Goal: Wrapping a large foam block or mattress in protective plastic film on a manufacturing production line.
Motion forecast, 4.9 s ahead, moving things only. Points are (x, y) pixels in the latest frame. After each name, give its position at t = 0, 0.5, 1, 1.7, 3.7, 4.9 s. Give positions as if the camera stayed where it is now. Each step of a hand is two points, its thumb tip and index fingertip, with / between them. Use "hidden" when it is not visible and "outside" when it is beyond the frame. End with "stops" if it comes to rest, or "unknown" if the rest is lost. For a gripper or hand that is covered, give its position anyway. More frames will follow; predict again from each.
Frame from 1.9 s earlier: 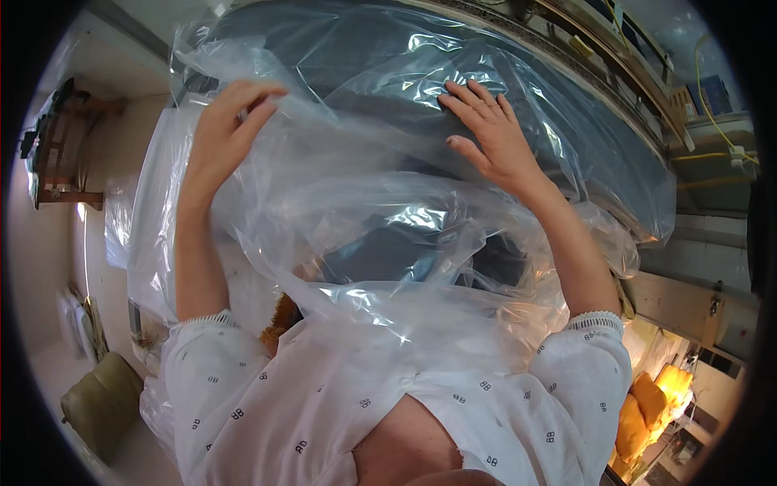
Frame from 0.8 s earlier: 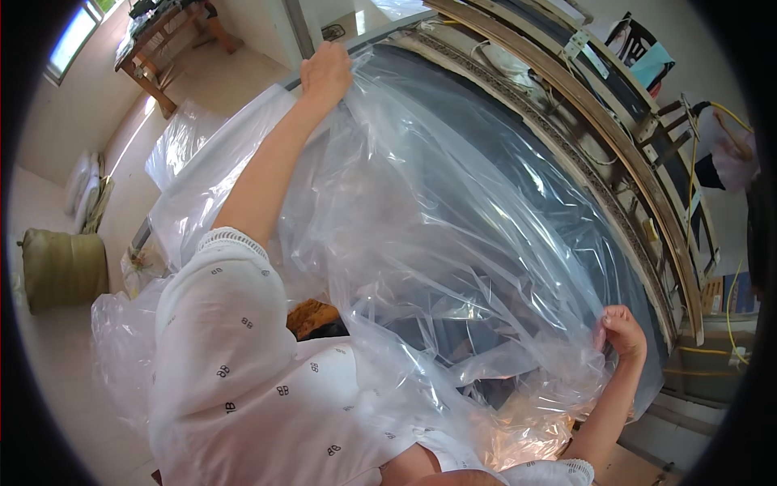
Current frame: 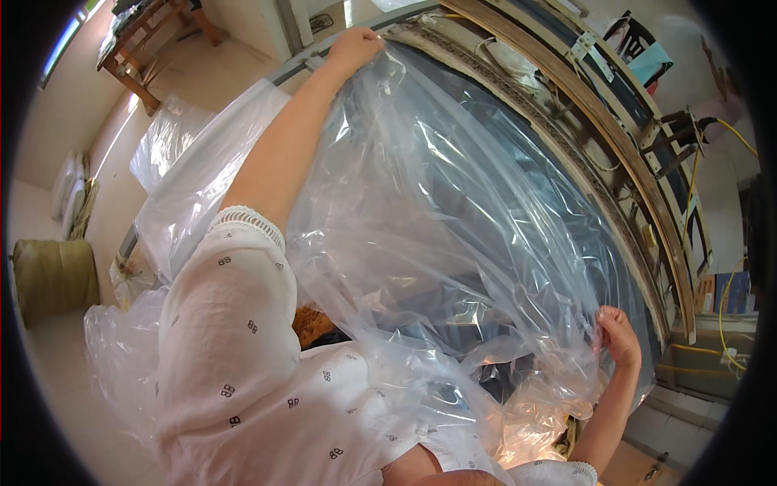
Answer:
large clear plastic film sheet: (437, 237) (472, 295) (538, 346) (508, 325) (497, 256) (562, 361)
left hand: (378, 45)/(376, 45) (365, 31)/(365, 21) (355, 24)/(351, 16) outside (417, 26)/(420, 29) (546, 187)/(554, 171)
right hand: (600, 314)/(601, 330) (523, 404)/(525, 402) (642, 416)/(645, 412) (617, 353)/(629, 342) (673, 341)/(669, 342) (640, 396)/(655, 399)

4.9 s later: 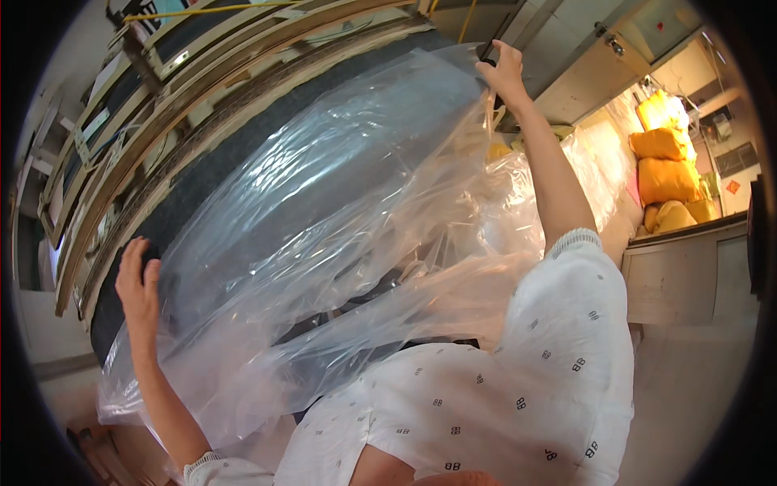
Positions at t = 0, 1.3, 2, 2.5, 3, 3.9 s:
large clear plastic film sheet: (340, 231) (330, 238) (326, 263) (276, 255) (271, 242) (273, 250)
left hand: (149, 262)/(141, 244) (174, 301)/(170, 305) (176, 384)/(169, 378) (102, 290)/(104, 288) (100, 253)/(102, 261) (100, 305)/(95, 300)
right hand: (480, 63)/(493, 39) (423, 58)/(425, 55) (396, 60)/(396, 56) (370, 37)/(373, 35) (364, 31)/(380, 23) (373, 53)/(379, 57)

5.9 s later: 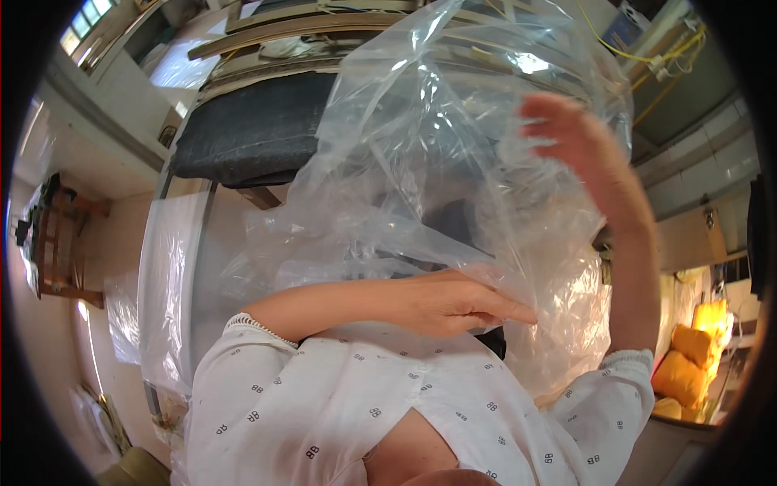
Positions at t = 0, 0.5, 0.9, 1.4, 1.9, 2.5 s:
large clear plastic film sheet: (449, 182) (499, 220) (477, 220) (406, 202) (391, 240) (532, 223)
left hand: (489, 325)/(532, 322) (456, 148)/(459, 131) (443, 169)/(450, 144) (298, 89)/(289, 71) (74, 130)/(70, 130) (193, 84)/(188, 89)
right hand: (594, 102)/(559, 95) (489, 198)/(477, 184) (470, 180)/(471, 164) (505, 116)/(502, 92) (537, 353)/(536, 354) (717, 261)/(717, 268)

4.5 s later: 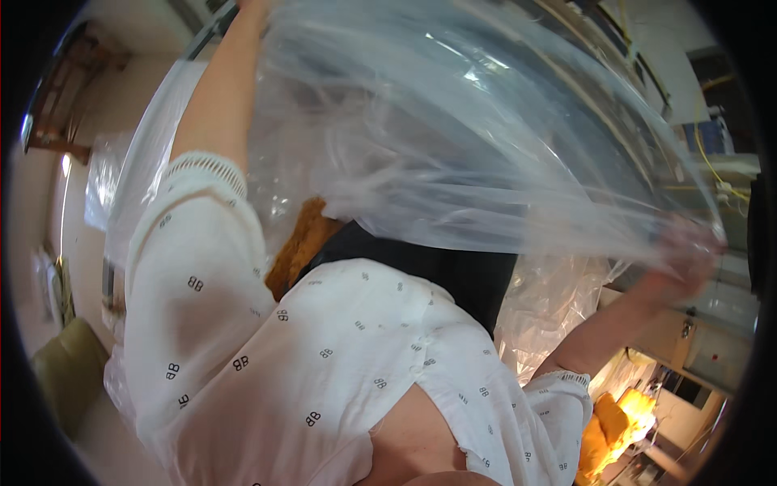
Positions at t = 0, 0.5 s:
large clear plastic film sheet: (455, 152) (475, 186)
right hand: (688, 245)/(680, 221) (600, 313)/(598, 290)

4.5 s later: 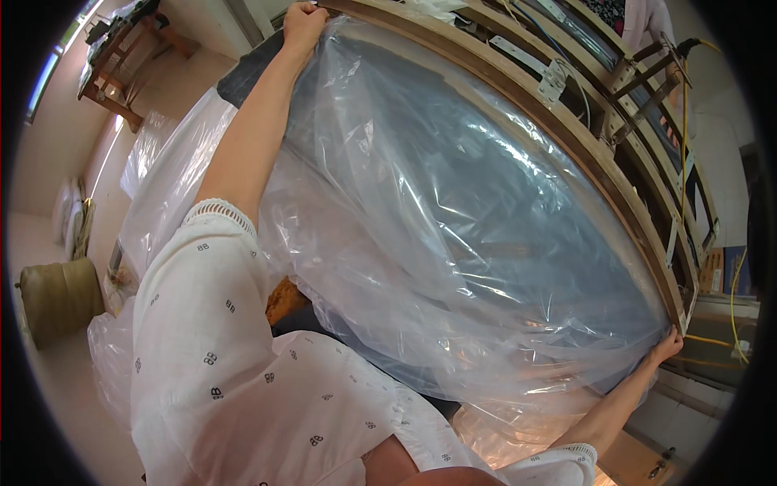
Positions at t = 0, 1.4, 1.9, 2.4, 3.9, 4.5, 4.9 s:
large clear plastic film sheet: (449, 237) (441, 244) (405, 244) (340, 274) (470, 273) (445, 258) (406, 267)
left hand: (326, 12)/(316, 10) (272, 77)/(281, 69) (232, 92)/(242, 78) (223, 77)/(240, 63) (453, 61)/(443, 62) (309, 12)/(313, 9) (220, 8)/(217, 1)
right hand: (674, 326)/(670, 333) (655, 403)/(651, 403) (663, 379)/(679, 371) (560, 316)/(561, 318) (635, 237)/(637, 250) (610, 374)/(639, 366) (594, 390)/(617, 380)

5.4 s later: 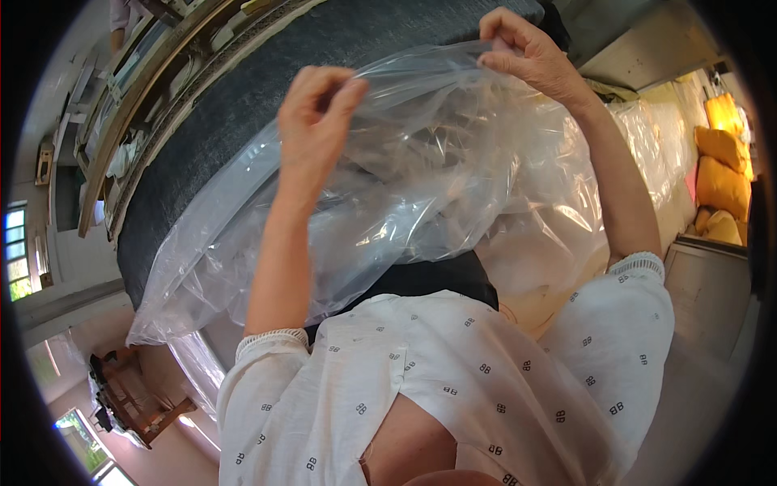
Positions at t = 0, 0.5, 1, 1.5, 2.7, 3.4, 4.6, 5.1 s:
large clear plastic film sheet: (364, 182) (379, 230) (439, 167) (402, 146) (260, 212) (286, 209) (332, 159) (302, 187)
left hand: (356, 89)/(351, 86) (96, 372)/(92, 374) (131, 248)/(136, 246) (132, 254)/(133, 254) (123, 220)/(128, 216) (133, 246)/(133, 248) (122, 304)/(120, 304) (135, 348)/(135, 345)
right hand: (485, 59)/(489, 55) (545, 180)/(547, 169) unknown

